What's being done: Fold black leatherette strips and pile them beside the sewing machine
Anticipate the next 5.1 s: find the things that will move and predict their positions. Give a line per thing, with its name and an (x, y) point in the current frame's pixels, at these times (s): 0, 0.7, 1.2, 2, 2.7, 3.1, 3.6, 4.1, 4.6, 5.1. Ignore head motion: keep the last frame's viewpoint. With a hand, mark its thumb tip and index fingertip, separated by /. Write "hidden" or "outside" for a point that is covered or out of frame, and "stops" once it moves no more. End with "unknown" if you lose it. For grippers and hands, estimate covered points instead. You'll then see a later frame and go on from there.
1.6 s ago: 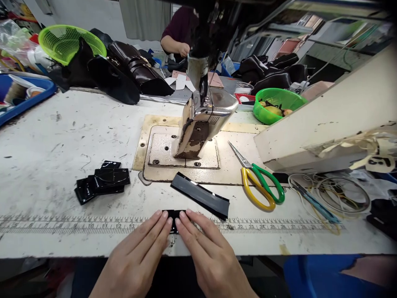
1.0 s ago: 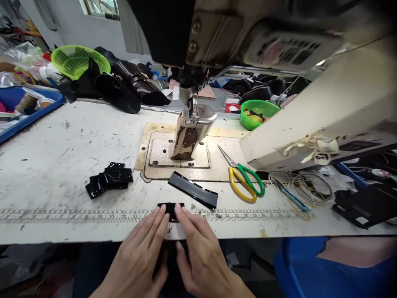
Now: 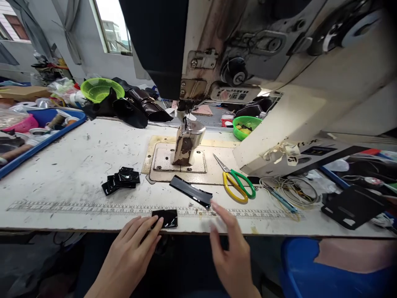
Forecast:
black leatherette strip: (164, 219) (121, 197) stops
black leatherette strip: (191, 192) (189, 204) (186, 212) (176, 217) (176, 220) (176, 221) (175, 223) (175, 222) (174, 222) (175, 218)
left hand: (154, 237)/(163, 219) (172, 204)/(176, 193) (167, 210)/(173, 209) (165, 225)/(173, 211) (155, 232)/(172, 219) (158, 232)/(173, 219) (164, 238)/(175, 220) (161, 235)/(174, 221) (161, 243)/(178, 224) (159, 223)/(165, 206)
right hand: (214, 225)/(211, 206) (205, 200)/(202, 195) (209, 214)/(200, 211) (188, 222)/(178, 211) (190, 222)/(178, 214) (189, 221)/(178, 213) (188, 226)/(176, 214) (192, 233)/(176, 218) (184, 233)/(174, 210) (203, 249)/(182, 220)

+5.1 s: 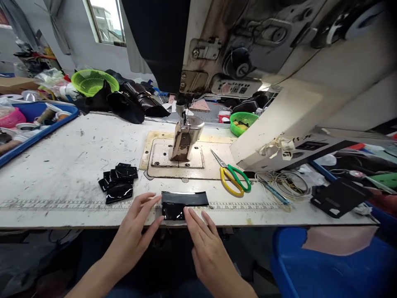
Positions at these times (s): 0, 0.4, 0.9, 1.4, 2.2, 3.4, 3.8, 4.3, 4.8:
black leatherette strip: (174, 212) (173, 210) (177, 223) (171, 239) (118, 194) stops
black leatherette strip: (185, 199) (185, 199) (185, 199) (185, 199) (184, 200) (181, 204) (179, 205) (178, 207) (178, 208)
left hand: (158, 217)/(163, 201) (165, 212)/(169, 202) (172, 225)/(173, 213) (168, 237)/(168, 241) (125, 189)/(114, 174) (169, 212)/(181, 197) (164, 214)/(178, 203) (164, 215)/(176, 201) (165, 218)/(177, 203)
right hand: (200, 241)/(180, 214) (194, 238)/(178, 216) (190, 226)/(188, 219) (181, 235)/(178, 239) (206, 199)/(210, 193) (196, 211)/(184, 200) (197, 211)/(184, 198) (196, 211)/(183, 201) (194, 210)/(180, 199)

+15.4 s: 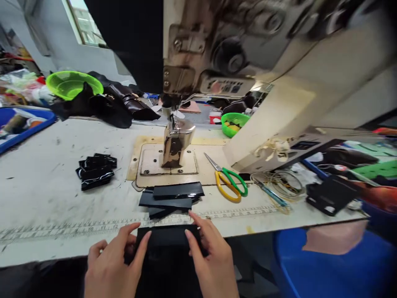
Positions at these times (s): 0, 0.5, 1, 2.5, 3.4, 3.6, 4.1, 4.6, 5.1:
black leatherette strip: (169, 238) (167, 234) (168, 237) (167, 239) (167, 232) (167, 238) (166, 233) (67, 217) (67, 217)
left hand: (141, 235)/(140, 225) (155, 243)/(165, 231) (145, 256)/(161, 235) (151, 261)/(164, 235) (159, 260)/(166, 232) (153, 261)/(163, 231) (148, 258)/(164, 238) unknown
right hand: (191, 231)/(187, 216) (186, 240)/(175, 219) (188, 239)/(172, 228) (185, 248)/(169, 232) (176, 256)/(166, 230) (189, 256)/(186, 225) (187, 259)/(173, 232) (198, 207)/(194, 191) (194, 195)/(193, 191)

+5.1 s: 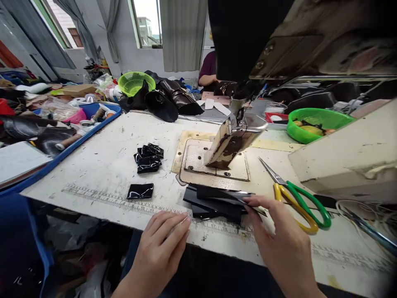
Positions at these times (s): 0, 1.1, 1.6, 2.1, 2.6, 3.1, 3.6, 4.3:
black leatherette strip: (225, 196) (207, 241) (209, 241) (215, 239) (209, 238) (209, 236) (209, 236) (206, 233)
left hand: (181, 229)/(193, 221) (177, 237)/(169, 229) (175, 234)/(173, 232) (191, 246)/(208, 234) (187, 255)/(206, 244) (187, 257)/(206, 242) (190, 257)/(206, 242) (204, 270)/(210, 241)
right hand: (251, 207)/(249, 202) (233, 246)/(230, 235) unknown

